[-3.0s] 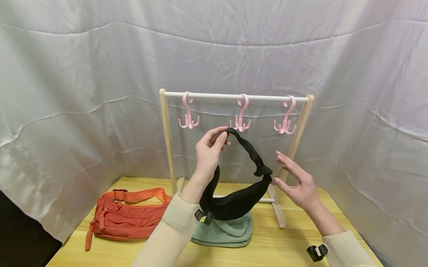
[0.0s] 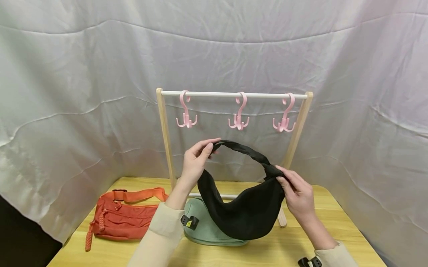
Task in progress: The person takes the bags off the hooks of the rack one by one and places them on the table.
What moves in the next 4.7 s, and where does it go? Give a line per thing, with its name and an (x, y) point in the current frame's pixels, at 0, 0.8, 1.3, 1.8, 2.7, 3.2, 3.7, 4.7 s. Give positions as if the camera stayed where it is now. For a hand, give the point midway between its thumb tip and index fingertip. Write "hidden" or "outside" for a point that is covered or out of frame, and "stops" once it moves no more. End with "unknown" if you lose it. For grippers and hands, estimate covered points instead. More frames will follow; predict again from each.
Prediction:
black shoulder bag: (245, 215) (247, 217) (248, 215) (253, 214) (255, 218) (259, 222) (267, 227) (290, 231)
left hand: (217, 142) (212, 153) (209, 160) (209, 168) (209, 177) (214, 182) (223, 187) (247, 194)
right hand: (278, 172) (282, 170) (283, 169) (289, 169) (295, 176) (301, 181) (310, 187) (331, 195)

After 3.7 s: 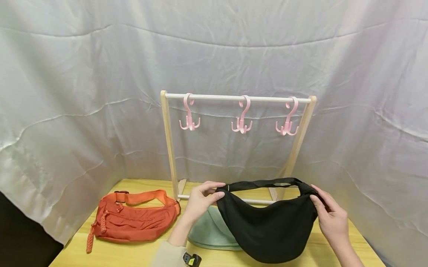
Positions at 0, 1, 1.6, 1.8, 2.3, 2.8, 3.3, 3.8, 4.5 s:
black shoulder bag: (270, 231) (293, 236) (303, 236) (306, 236) (318, 236) (325, 238) (327, 239) (327, 242) (327, 244)
left hand: (226, 190) (250, 197) (261, 198) (264, 199) (274, 202) (279, 204) (278, 204) (278, 207) (279, 210)
right hand: (313, 191) (334, 200) (343, 200) (346, 200) (353, 201) (358, 202) (357, 207) (353, 212) (351, 217)

